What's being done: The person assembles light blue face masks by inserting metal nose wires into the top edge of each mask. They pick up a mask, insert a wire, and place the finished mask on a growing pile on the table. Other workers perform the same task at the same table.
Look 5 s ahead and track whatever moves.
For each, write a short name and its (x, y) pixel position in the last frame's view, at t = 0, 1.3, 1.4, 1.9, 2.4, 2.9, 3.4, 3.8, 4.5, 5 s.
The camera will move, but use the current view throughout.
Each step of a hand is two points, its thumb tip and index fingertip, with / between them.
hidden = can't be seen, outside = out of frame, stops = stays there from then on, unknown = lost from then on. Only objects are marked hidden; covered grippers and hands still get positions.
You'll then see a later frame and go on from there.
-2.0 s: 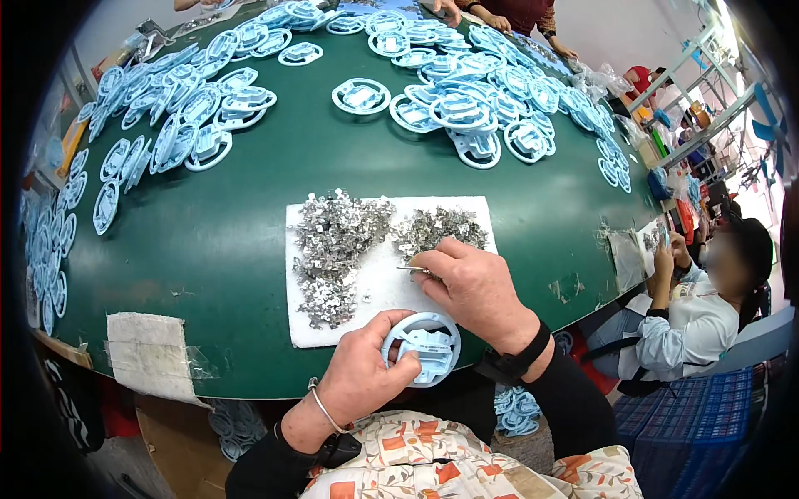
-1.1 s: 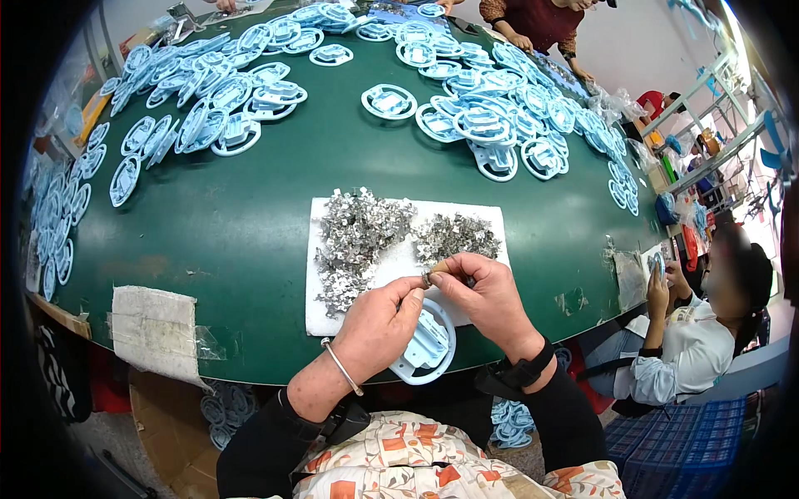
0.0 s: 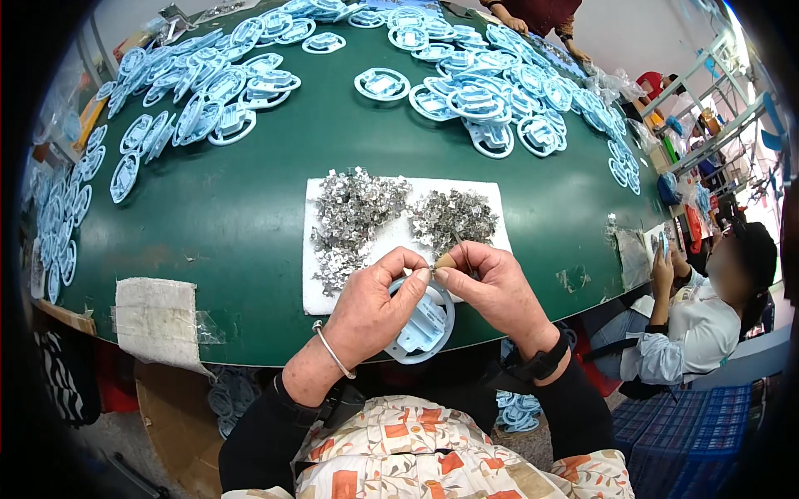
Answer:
light blue plastic wheel-shaped part: (417, 321) (421, 315) (420, 309) (417, 300) (424, 302) (416, 299) stops
thin metal pick tool: (459, 243) (488, 294) (499, 281) (488, 278) (483, 301) (497, 271) (467, 278) (444, 288) stops
small metal clip: (431, 268) (458, 327) (463, 308) (449, 285) (456, 328) (462, 287) (440, 285) hidden hidden hidden
left hand: (426, 274)/(421, 274) (428, 315)/(424, 278) (422, 309)/(415, 276) (411, 295)/(402, 265) (422, 295)/(411, 249) (402, 287)/(397, 251) (411, 298)/(395, 262) (413, 297)/(398, 262) stops
right hand: (440, 273)/(438, 276) (466, 319)/(463, 318) (472, 304)/(469, 302) (460, 288)/(461, 282) (461, 326)/(458, 325) (468, 287)/(465, 289) (447, 289)/(449, 284) (447, 296)/(449, 285) stops

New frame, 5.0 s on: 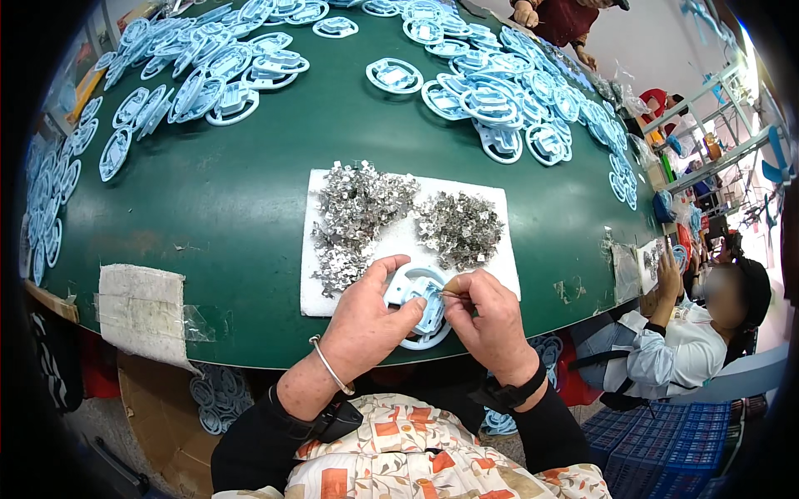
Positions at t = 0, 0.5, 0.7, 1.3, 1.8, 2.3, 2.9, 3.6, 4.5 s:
light blue plastic wheel-shaped part: (418, 307) (421, 306) (420, 307) (428, 317) (438, 343) (390, 325) (398, 384) (398, 327) (394, 326)
thin metal pick tool: (449, 293) (469, 278) (470, 278) (473, 277) (480, 295) (456, 291) (398, 265) (431, 307) (391, 322)
left hand: (418, 303)/(404, 268) (419, 303)/(403, 267) (418, 302)/(404, 267) (425, 316)/(413, 270) (422, 316)/(435, 284) (367, 286)/(423, 300) (391, 369)/(401, 335) (390, 305)/(384, 271) (383, 282)/(389, 277)
right hand: (450, 302)/(454, 291) (463, 294)/(463, 278) (458, 312)/(452, 287) (468, 295)/(456, 301) (485, 309)/(464, 322) (421, 314)/(437, 299) (401, 281)/(402, 266) (425, 316)/(429, 310) (410, 317)/(413, 310)

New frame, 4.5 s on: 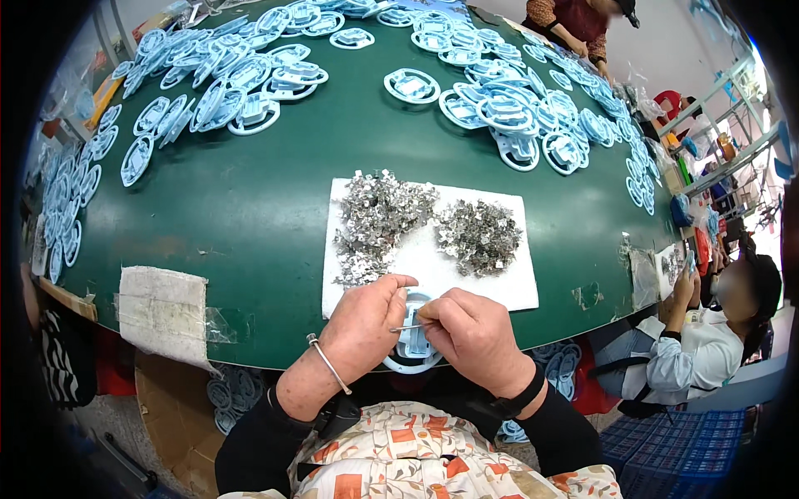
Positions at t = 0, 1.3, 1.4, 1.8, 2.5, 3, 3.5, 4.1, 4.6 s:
light blue plastic wheel-shaped part: (413, 332) (419, 333) (420, 334) (418, 332) (463, 361) (418, 333) (425, 325) (432, 336) (429, 342)
thin metal pick tool: (411, 327) hidden hidden hidden (495, 299) (485, 310) (487, 295) (489, 279) (420, 233)
left hand: (403, 289)/(409, 283) (404, 288)/(410, 283) (405, 291)/(411, 285) (402, 292)/(411, 286) (435, 342)/(460, 298) (428, 323)/(459, 304) (420, 311)/(444, 292) (421, 310)/(426, 306) (419, 313)/(425, 311)
right hand: (430, 323)/(432, 315) (460, 336)/(436, 312) (463, 337)/(438, 314) (457, 330)/(449, 315) (491, 321)/(472, 313) (452, 331)/(465, 309) (446, 382)/(460, 339) (469, 287)/(469, 268) (430, 246)/(438, 240)

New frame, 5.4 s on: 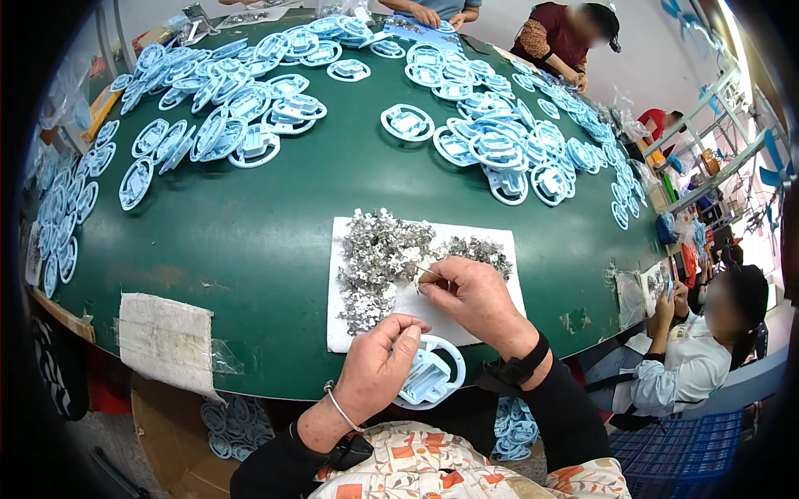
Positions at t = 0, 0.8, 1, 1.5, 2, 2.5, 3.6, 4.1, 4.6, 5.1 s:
light blue plastic wheel-shaped part: (427, 372) (422, 385) (424, 392) (425, 400) (431, 358) (427, 358) (432, 360) (431, 359) (458, 391) (458, 364)
thin metal pick tool: (427, 271) (451, 303) (465, 310) (462, 332) (486, 333) (443, 336) hidden (475, 345) (482, 340) (483, 322)
small metal clip: (418, 287) (442, 331) (452, 341) (462, 356) (459, 343) hidden hidden hidden hidden hidden
left hand: (415, 333)/(422, 330) (437, 340)/(433, 339) (449, 350)/(441, 346) (456, 364)/(448, 357) (415, 326)/(421, 319) (412, 325)/(419, 317) (415, 324)/(423, 318) (414, 325)/(424, 320) (452, 371)/(462, 337) (449, 354)/(447, 315)
right hand: (429, 289)/(430, 284) (456, 333)/(452, 329) (467, 343)/(465, 339) (475, 355)/(475, 352) (467, 345)/(466, 341) (453, 347)/(453, 337) (475, 358)/(452, 339) (481, 354)/(474, 336) (479, 362)/(467, 353) (488, 339)/(485, 319)

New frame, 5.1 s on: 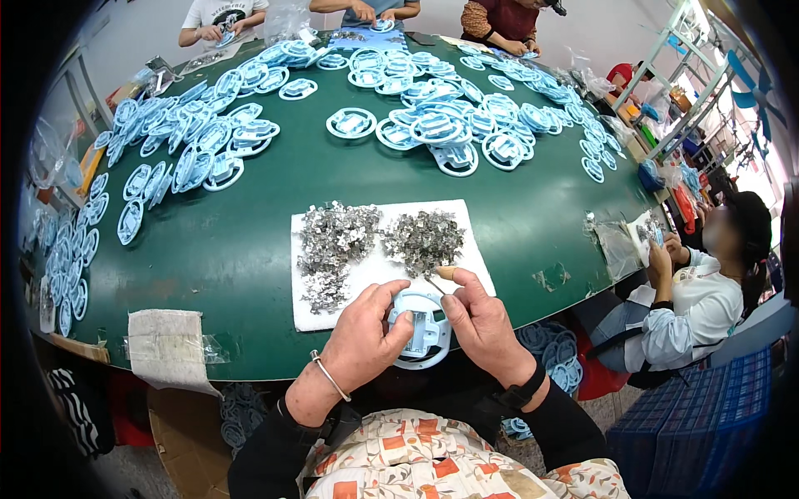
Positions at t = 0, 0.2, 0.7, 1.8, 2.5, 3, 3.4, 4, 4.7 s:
light blue plastic wheel-shaped part: (418, 331) (408, 324) (407, 324) (378, 331) (363, 329) (201, 440) hidden hidden hidden
light blue plastic wheel-shaped part: (351, 122) (351, 122) (351, 122) (351, 122) (351, 122) (351, 122) (351, 122) (351, 122) (384, 202)
left hand: (406, 321)/(401, 285) (401, 318)/(391, 279) (402, 317)/(390, 281) (378, 306)/(416, 299) (353, 306)/(414, 302) (191, 420)/(211, 409) (136, 326)/(145, 321) (339, 149)/(351, 118) (354, 191)/(370, 189)
right hand: (443, 303)/(438, 283) (442, 314)/(426, 293) (443, 320)/(420, 303) (425, 332)/(410, 306) (423, 351)/(407, 331) (503, 278)/(494, 266) (520, 265)/(509, 255) (501, 283)/(493, 275) (478, 273)/(470, 258)

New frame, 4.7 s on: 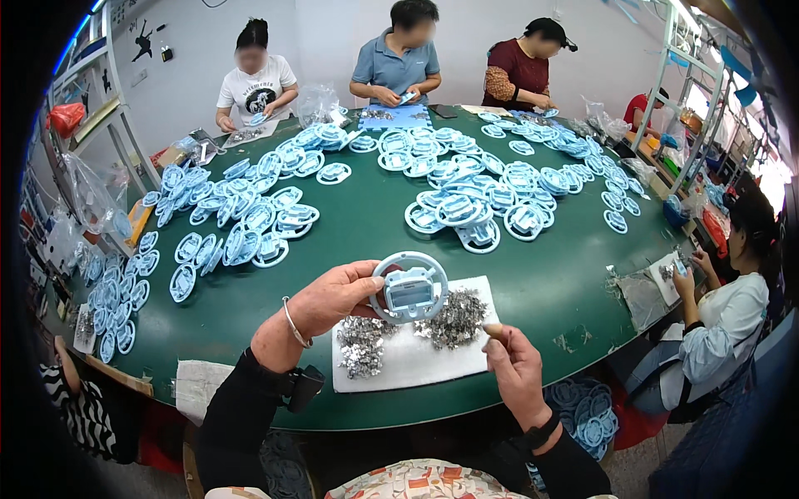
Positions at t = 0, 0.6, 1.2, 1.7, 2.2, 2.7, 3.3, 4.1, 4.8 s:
light blue plastic wheel-shaped part: (408, 287) (435, 371) (426, 417) (424, 416) (413, 412) (414, 405) stops
thin metal pick tool: hidden hidden (400, 335) (412, 333) (438, 351) (458, 358) (431, 387) hidden hidden
small metal clip: hidden hidden hidden (409, 344) (418, 371) (438, 380) hidden hidden hidden
left hand: (382, 278)/(397, 274) (414, 355)/(430, 344) (416, 396)/(427, 393) (410, 382)/(425, 386) (409, 374)/(415, 376) (410, 383)/(418, 379) (410, 378)/(414, 371) (400, 379)/(412, 369) (400, 377)/(412, 369)
right hand: (494, 343)/(488, 330) (467, 366)/(457, 363) (412, 347)/(414, 338) (417, 347)/(421, 342) (430, 370)/(432, 365) (449, 383)/(449, 381) (436, 393)/(435, 387) (445, 392)/(430, 372) (455, 401)/(430, 384)

